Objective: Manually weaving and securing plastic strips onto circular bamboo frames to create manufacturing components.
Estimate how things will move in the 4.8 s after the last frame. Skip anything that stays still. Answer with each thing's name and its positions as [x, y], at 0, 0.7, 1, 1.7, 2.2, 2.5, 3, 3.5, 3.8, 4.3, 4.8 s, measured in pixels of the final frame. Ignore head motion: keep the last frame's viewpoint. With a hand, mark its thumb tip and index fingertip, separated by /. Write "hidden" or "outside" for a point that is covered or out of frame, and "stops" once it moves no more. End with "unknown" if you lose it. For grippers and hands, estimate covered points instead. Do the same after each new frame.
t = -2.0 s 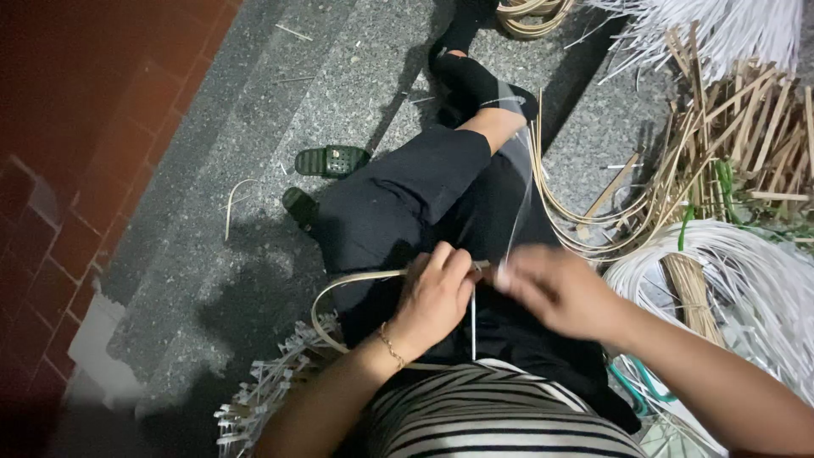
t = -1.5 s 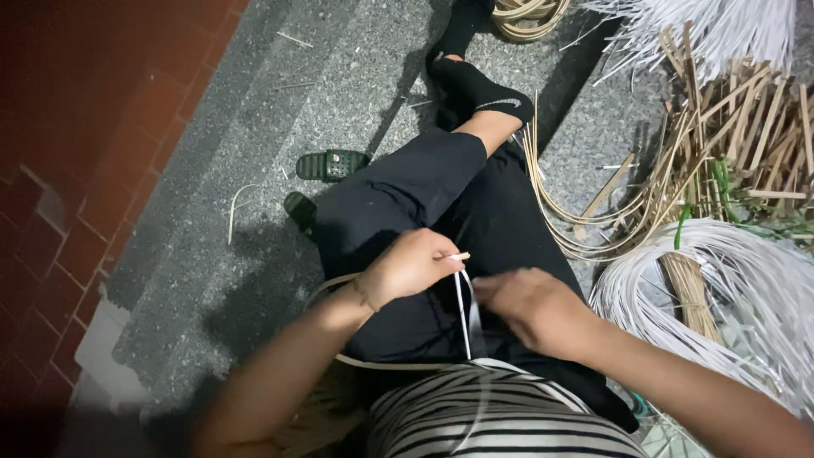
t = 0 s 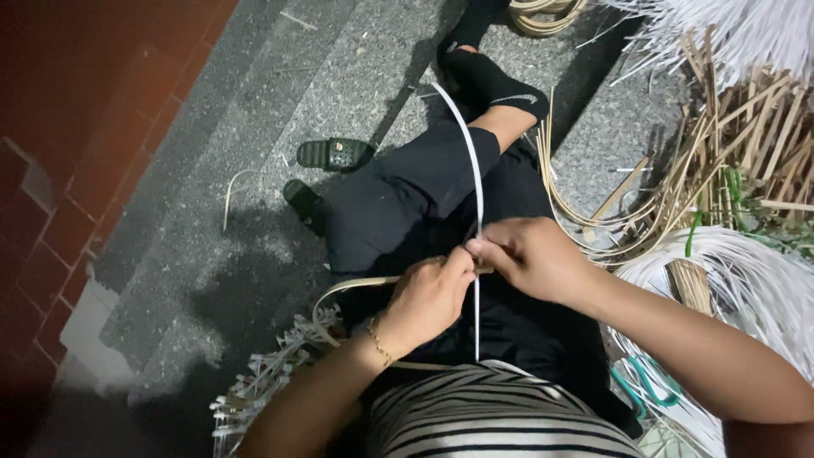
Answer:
white plastic strip: [474, 165] [503, 355] [522, 330] [507, 258] [462, 197] [490, 219] [485, 231] [503, 229] [492, 211] [489, 227] [485, 247]
left hand: [472, 273]/[463, 268] [478, 266]/[466, 260] [473, 268]/[464, 265] [463, 268]/[470, 256] [476, 282]/[470, 273] [460, 247]/[454, 243] [471, 254]/[459, 254] [463, 254]/[453, 252] [475, 259]/[465, 256] [470, 254]/[459, 252] [454, 255]/[462, 250]
right hand: [470, 250]/[484, 261] [513, 324]/[488, 302] [514, 312]/[487, 291] [496, 291]/[501, 288] [474, 241]/[472, 263] [525, 232]/[506, 229] [480, 245]/[481, 239] [510, 238]/[502, 237] [509, 209]/[503, 204] [482, 245]/[484, 235] [485, 274]/[477, 250]

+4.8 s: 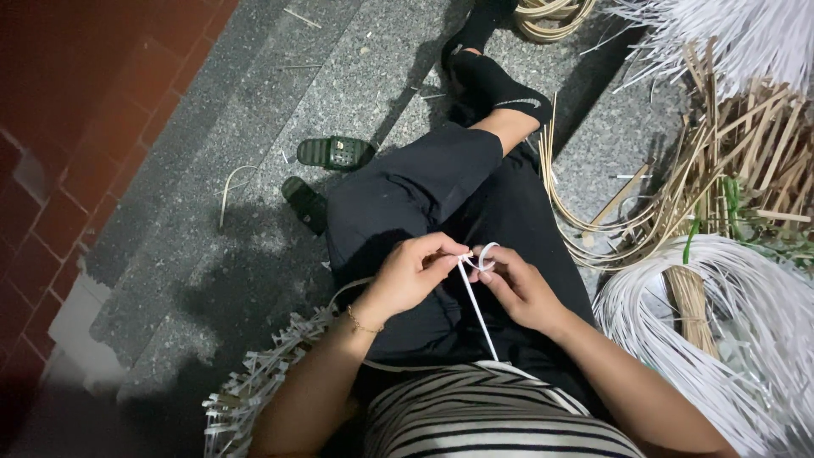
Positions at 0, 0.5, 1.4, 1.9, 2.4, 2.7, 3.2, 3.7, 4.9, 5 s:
U-shaped bamboo frame with white-wrapped crossbar: [334, 299] [334, 300] [333, 306] [334, 306] [335, 307] [342, 308] [380, 358] [494, 260] [484, 153] [483, 154]
white plastic strip: [486, 252] [483, 248] [475, 267] [472, 290] [467, 263] [450, 273] [489, 280] [529, 196] [655, 261] [655, 262]
green-handled scissors: [630, 399] [630, 399] [630, 399] [630, 399] [630, 399] [630, 399] [630, 399] [633, 379] [669, 431] [663, 428]
left hand: [456, 259]/[464, 254] [471, 260]/[465, 260] [456, 272]/[470, 257] [450, 279]/[469, 268] [444, 275]/[456, 267] [447, 282]/[452, 276] [440, 266]/[437, 259] [488, 251]/[501, 230] [579, 338]/[582, 321] [579, 337]/[581, 322]
right hand: [485, 279]/[478, 255] [474, 279]/[471, 240] [480, 267]/[462, 239] [470, 275]/[453, 249] [480, 268]/[480, 261] [454, 273]/[435, 278] [587, 288]/[574, 271] [628, 410]/[627, 357] [628, 441]/[624, 382] [622, 437]/[620, 382]

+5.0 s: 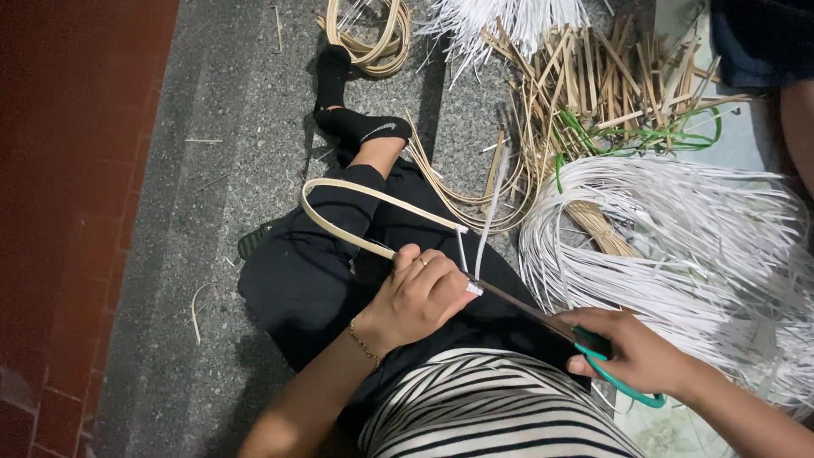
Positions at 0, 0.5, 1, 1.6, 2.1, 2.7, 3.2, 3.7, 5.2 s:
U-shaped bamboo frame with white-wrapped crossbar: [308, 193] [379, 245] [430, 316] [264, 281] [343, 315] [314, 305] stops
green-handled scissors: [579, 341] [610, 321] [607, 329] stops
U-shaped bamboo strip: hidden hidden hidden hidden hidden [631, 174] [338, 351] [407, 339] [260, 309]
left hand: [473, 298]/[457, 284] [359, 194]/[354, 169] [327, 187]/[339, 166] [259, 293]/[263, 296] [331, 319]/[334, 317] [337, 270]/[348, 263] [330, 214]/[327, 200] [356, 233]/[359, 224] [376, 253]/[363, 233]
right hand: [565, 367]/[552, 320] [605, 335]/[615, 307] [502, 211]/[479, 237] [494, 209]/[498, 202] [548, 205]/[550, 204] [656, 183]/[656, 185] [398, 362]/[383, 345] [557, 115]/[565, 119] [411, 153]/[401, 173]

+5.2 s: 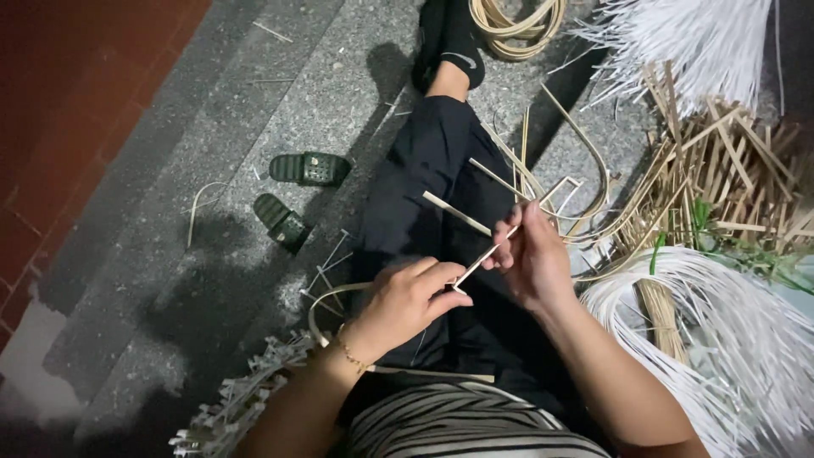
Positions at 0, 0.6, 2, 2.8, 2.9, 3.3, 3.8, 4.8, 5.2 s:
U-shaped bamboo strip: [314, 312] [302, 335] [314, 330] [344, 331] [345, 328] [342, 331] [333, 324] [314, 332] [320, 329]
short bamboo crosspiece: [506, 237] [477, 333] [471, 341] [477, 344] [477, 351] [476, 352] [474, 349] [465, 344] [471, 340]
white plastic strip: hidden hidden hidden hidden hidden hidden [579, 296] [513, 252] [485, 180]
left hand: [469, 304]/[461, 275] [441, 289]/[440, 258] [464, 292]/[471, 282] [472, 302]/[468, 289] [467, 302]/[465, 290] [465, 298]/[463, 291] [461, 292]/[458, 285] [456, 293]/[453, 290] [467, 289]/[464, 276]
right hand: [538, 205]/[516, 220] [456, 315]/[450, 332] [463, 333]/[458, 346] [608, 326]/[614, 326] [601, 339]/[613, 342] [600, 341]/[607, 339] [596, 290]/[589, 292] [789, 221]/[773, 222] [540, 282]/[532, 273]

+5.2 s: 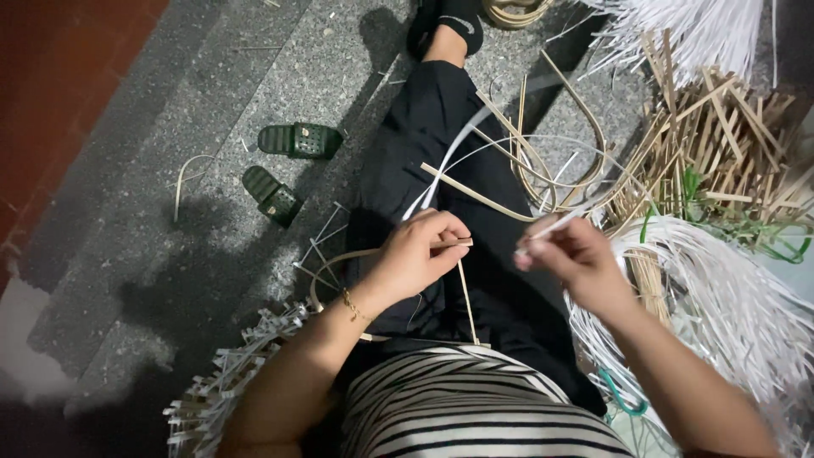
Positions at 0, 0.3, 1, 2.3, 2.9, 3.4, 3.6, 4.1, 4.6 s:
white plastic strip: [490, 140] [392, 252] [395, 253] [373, 238] [373, 202] [395, 199] [400, 189] [385, 159] [408, 135]
left hand: [465, 249]/[463, 236] [463, 256]/[461, 251] [470, 259]/[472, 251] [474, 260]/[477, 250] [474, 255]/[480, 245] [484, 256]/[477, 251] [482, 260]/[471, 251] [464, 259]/[468, 248] [455, 250]/[462, 245]
right hand: [538, 247]/[530, 239] [494, 271]/[493, 262] [491, 278]/[495, 273] [490, 236]/[488, 232] [486, 281]/[496, 281] [496, 252]/[492, 236] [492, 262]/[488, 253] [469, 262]/[470, 263] [476, 297]/[475, 290]

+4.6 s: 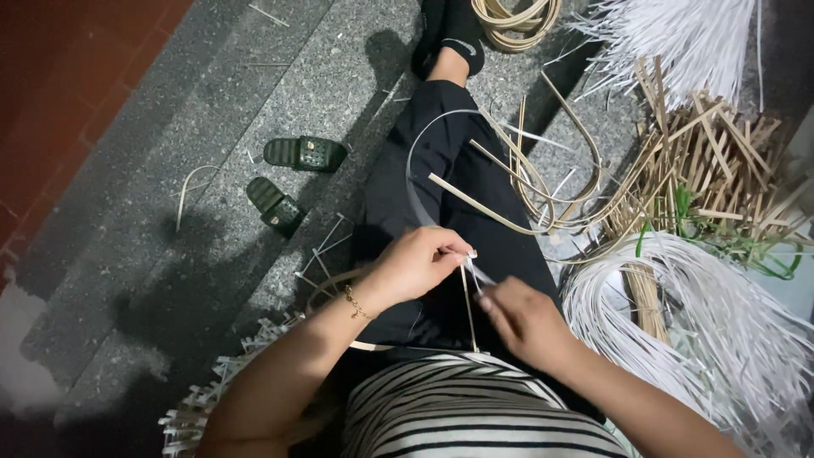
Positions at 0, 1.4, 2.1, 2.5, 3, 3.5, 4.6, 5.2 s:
U-shaped bamboo strip: [313, 298] [344, 340] [321, 300] [314, 296] [317, 302] [343, 340] [349, 332] [346, 363]
short bamboo crosspiece: [468, 308] [468, 306] [469, 302] [469, 296] [473, 305] [461, 292] [469, 266] [502, 278]
white plastic strip: [417, 146] [450, 171] [601, 259] [645, 269] [520, 186] [529, 261] [552, 159] [625, 208]
left hand: [463, 258]/[470, 254] [450, 266]/[455, 261] [457, 255]/[452, 255] [465, 254]/[448, 252] [459, 265]/[458, 261] [448, 258]/[447, 250] [440, 226]/[447, 226] [450, 234]/[457, 239]
right hand: [484, 305]/[483, 298] [459, 273]/[459, 274] [803, 282]/[786, 286] [503, 243]/[499, 266] [457, 230]/[469, 240] [484, 339]/[470, 327] [501, 291]/[506, 243] [492, 244]/[482, 240]

